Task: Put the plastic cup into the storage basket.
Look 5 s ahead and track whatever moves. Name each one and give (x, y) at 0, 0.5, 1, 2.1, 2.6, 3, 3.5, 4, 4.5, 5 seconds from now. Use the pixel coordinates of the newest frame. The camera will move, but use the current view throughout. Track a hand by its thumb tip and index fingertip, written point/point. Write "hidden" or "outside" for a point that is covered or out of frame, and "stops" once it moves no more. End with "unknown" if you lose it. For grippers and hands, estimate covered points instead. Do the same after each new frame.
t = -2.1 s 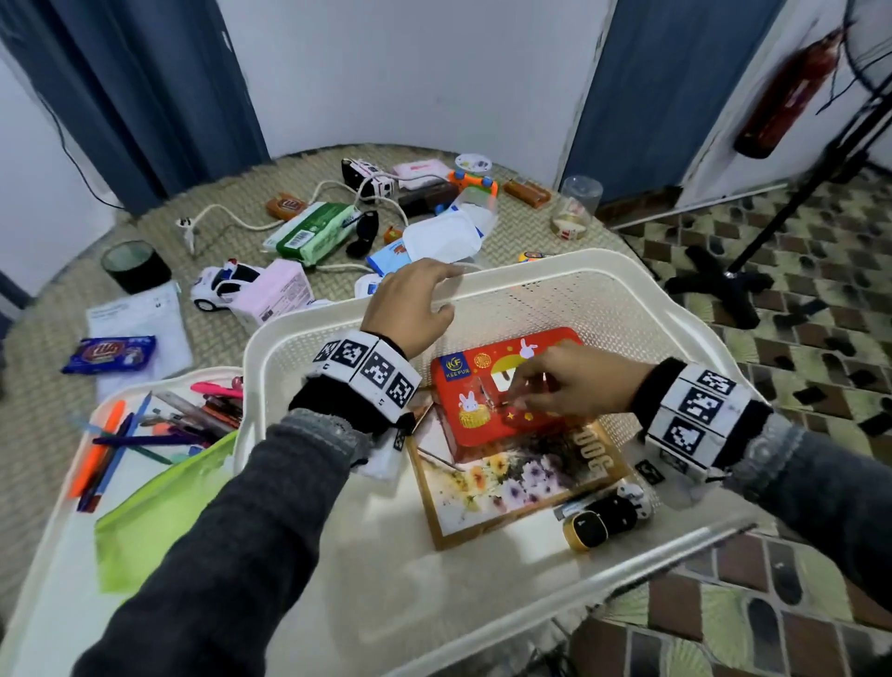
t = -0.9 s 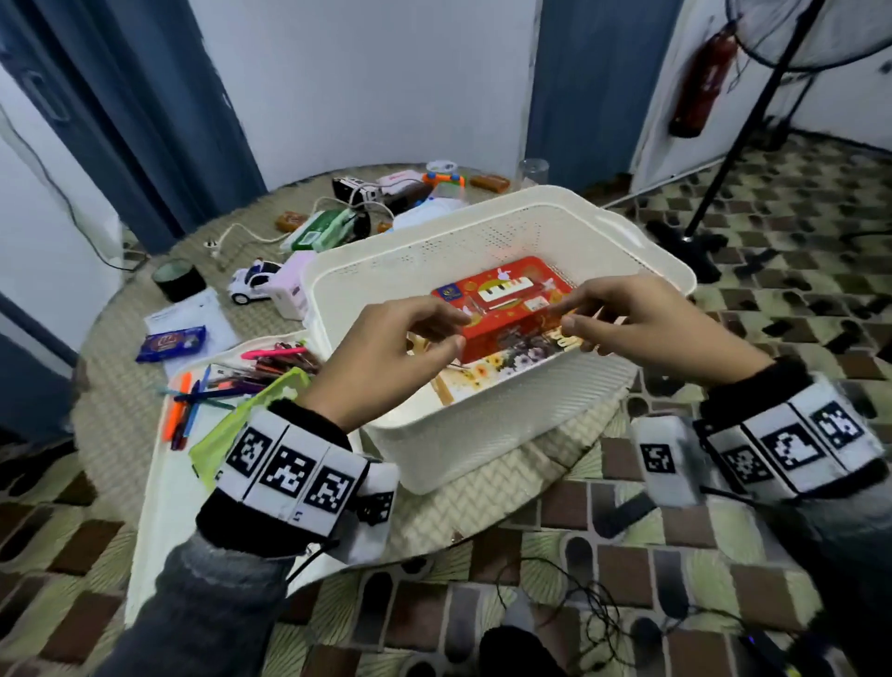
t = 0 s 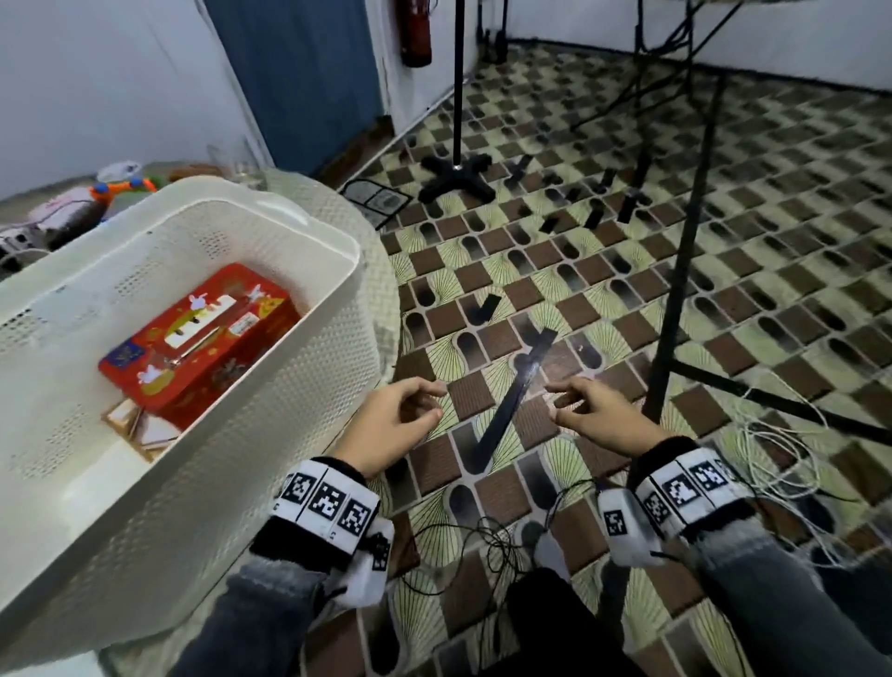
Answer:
clear plastic jar with gold lid: (237, 165) (237, 165) (237, 165) (237, 165) (237, 165) (237, 165) (238, 164) (232, 159) (235, 130) (267, 118)
left hand: (440, 409)/(450, 391) (510, 317)/(515, 303) (461, 248)/(463, 232) (351, 132)/(342, 126) (286, 177)/(257, 198) (284, 172)/(247, 205) (284, 172)/(246, 203) (285, 175)/(246, 203) (285, 176)/(247, 203) (277, 176)/(255, 181)
right hand: (549, 412)/(545, 386) (590, 326)/(580, 315) (528, 233)/(519, 226) (392, 133)/(383, 134) (296, 147)/(284, 150) (275, 159)/(252, 157) (267, 170)/(219, 154) (257, 159)/(221, 150) (257, 136)/(227, 118) (283, 110)/(256, 115)

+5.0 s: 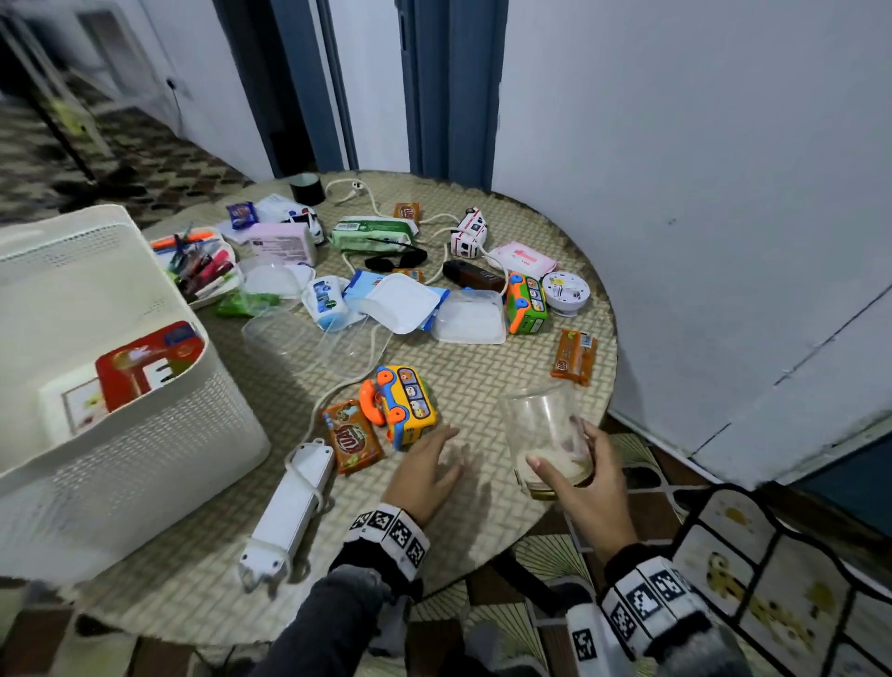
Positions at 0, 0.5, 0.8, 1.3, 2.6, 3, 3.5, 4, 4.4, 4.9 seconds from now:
clear plastic jar with gold lid: (546, 438) (474, 595) (304, 641) outside outside (13, 278) (38, 343) (46, 379) (29, 369) (30, 365)
left hand: (462, 456)/(458, 425) (363, 591)/(362, 547) outside/(110, 619) outside outside outside outside stops
right hand: (535, 466)/(568, 420) (458, 644)/(506, 575) outside/(318, 611) outside outside outside/(33, 260) outside/(61, 315) outside/(34, 348) outside/(34, 344) outside/(33, 332)

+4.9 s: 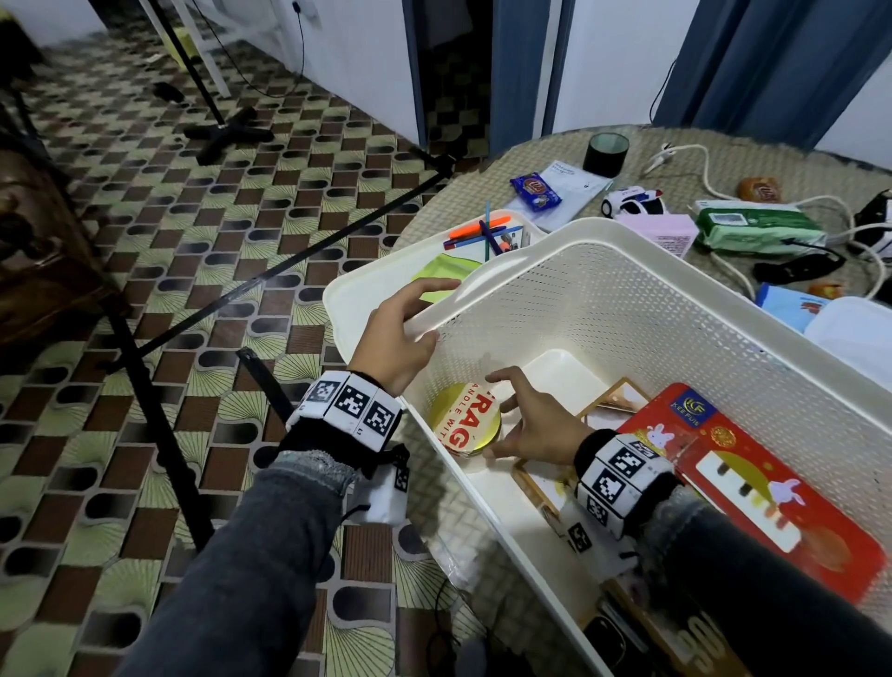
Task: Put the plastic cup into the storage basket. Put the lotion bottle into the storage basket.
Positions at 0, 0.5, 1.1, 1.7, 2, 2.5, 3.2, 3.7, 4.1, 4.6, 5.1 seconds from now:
left hand: (434, 339)/(459, 288) (434, 338)/(461, 285) (543, 381)/(539, 338) outside outside outside outside outside/(844, 463) outside/(804, 459) outside/(802, 454) outside/(800, 457)
right hand: (482, 458)/(483, 384) (488, 446)/(487, 379) (607, 416)/(603, 351) outside outside outside outside outside outside (801, 328)/(772, 317) (768, 353)/(711, 324)

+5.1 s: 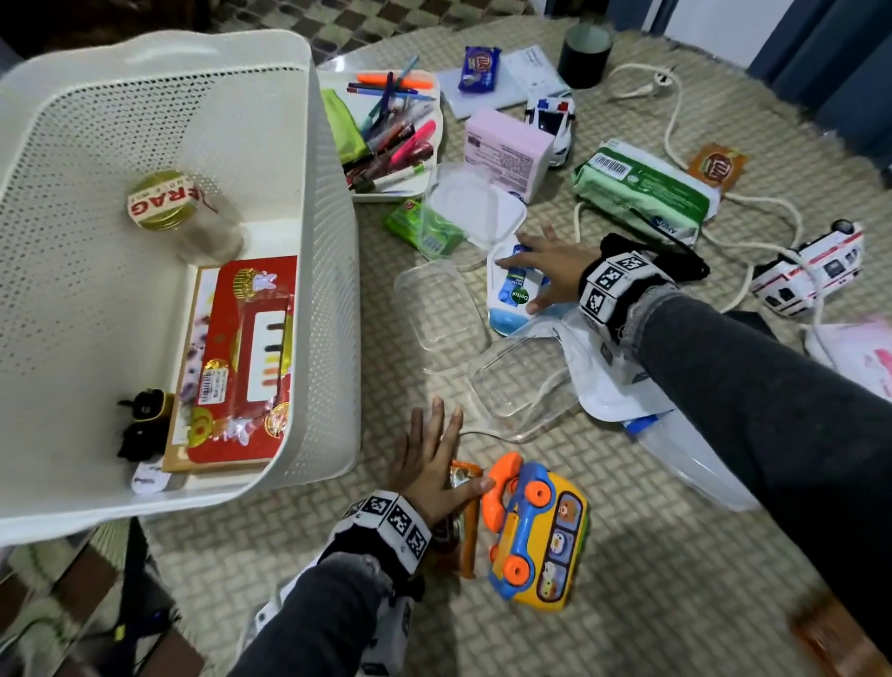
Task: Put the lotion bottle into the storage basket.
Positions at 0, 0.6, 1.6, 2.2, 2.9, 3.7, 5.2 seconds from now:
white lotion bottle with blue cap: (517, 290) (525, 296) (501, 353) (490, 640) outside outside (134, 221)
left hand: (490, 481)/(458, 407) (490, 482)/(459, 409) (488, 481)/(462, 424) (391, 586)/(407, 515) outside outside (166, 77)/(196, 54)
right hand: (528, 315)/(501, 263) (533, 319)/(518, 278) (456, 369)/(518, 318) (449, 573)/(538, 553) outside/(97, 652) outside (132, 164)/(182, 188)

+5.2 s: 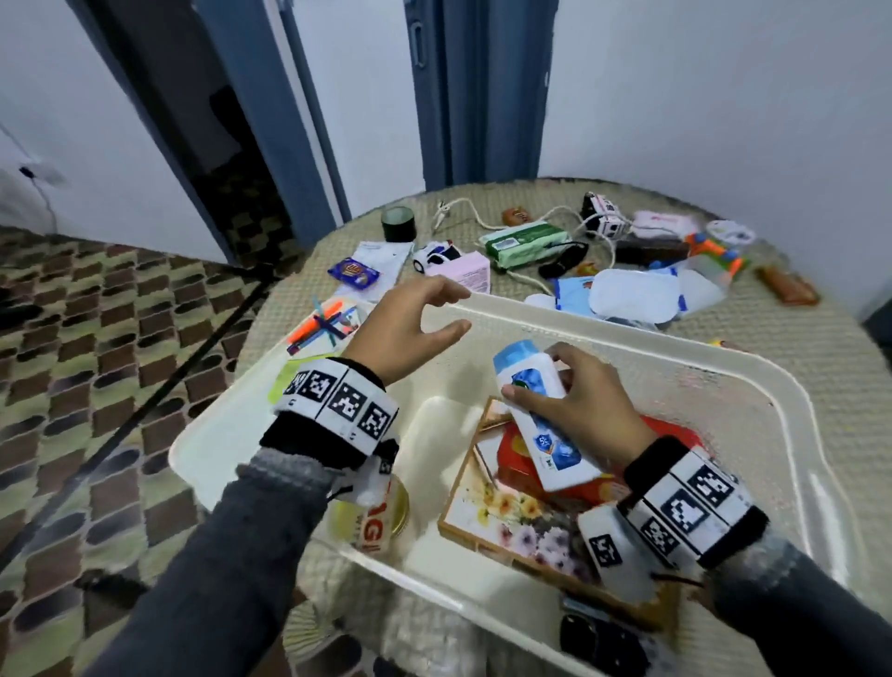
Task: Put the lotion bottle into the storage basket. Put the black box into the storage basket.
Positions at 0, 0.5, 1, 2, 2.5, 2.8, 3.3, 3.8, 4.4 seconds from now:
white lotion bottle with blue cap: (545, 416) (567, 409) (507, 490) (483, 569) (487, 571) (513, 580) (513, 580) (513, 580) hidden
left hand: (467, 325)/(468, 299) (525, 328)/(517, 313) (525, 323)/(511, 306) (527, 322)/(515, 301) (526, 320)/(516, 300) (525, 322)/(516, 302) (553, 318)/(557, 306) outside outside
right hand: (502, 390)/(530, 375) (530, 386)/(545, 367) (471, 482)/(481, 439) (483, 586)/(473, 534) (487, 592)/(467, 529) (458, 528)/(462, 505) (553, 389)/(557, 374) outside outside

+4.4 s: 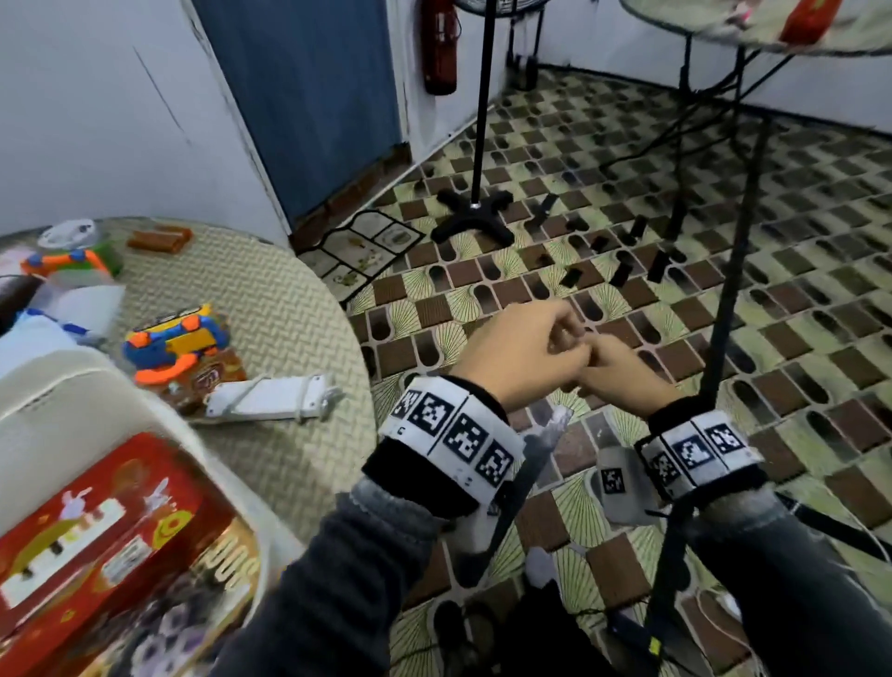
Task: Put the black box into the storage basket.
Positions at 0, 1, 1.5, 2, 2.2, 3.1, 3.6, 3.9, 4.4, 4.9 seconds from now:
black box-shaped bottle: (14, 296) (14, 296) (14, 296) (14, 296) (14, 296) (14, 296) (14, 296) (1, 304) (8, 314) outside
left hand: (587, 343)/(587, 338) (413, 267)/(416, 259) (368, 202)/(369, 199) (285, 164)/(281, 162) (247, 170)/(243, 168) (74, 256)/(46, 282) (60, 243)/(28, 293) (57, 243)/(27, 292) (69, 259)/(28, 288) (75, 272)/(31, 299)
right hand: (557, 367)/(552, 362) (476, 254)/(469, 254) (417, 210)/(413, 213) (322, 162)/(316, 164) (275, 164)/(266, 164) (134, 218)/(129, 221) (13, 253)/(9, 262) outside (6, 300)/outside outside

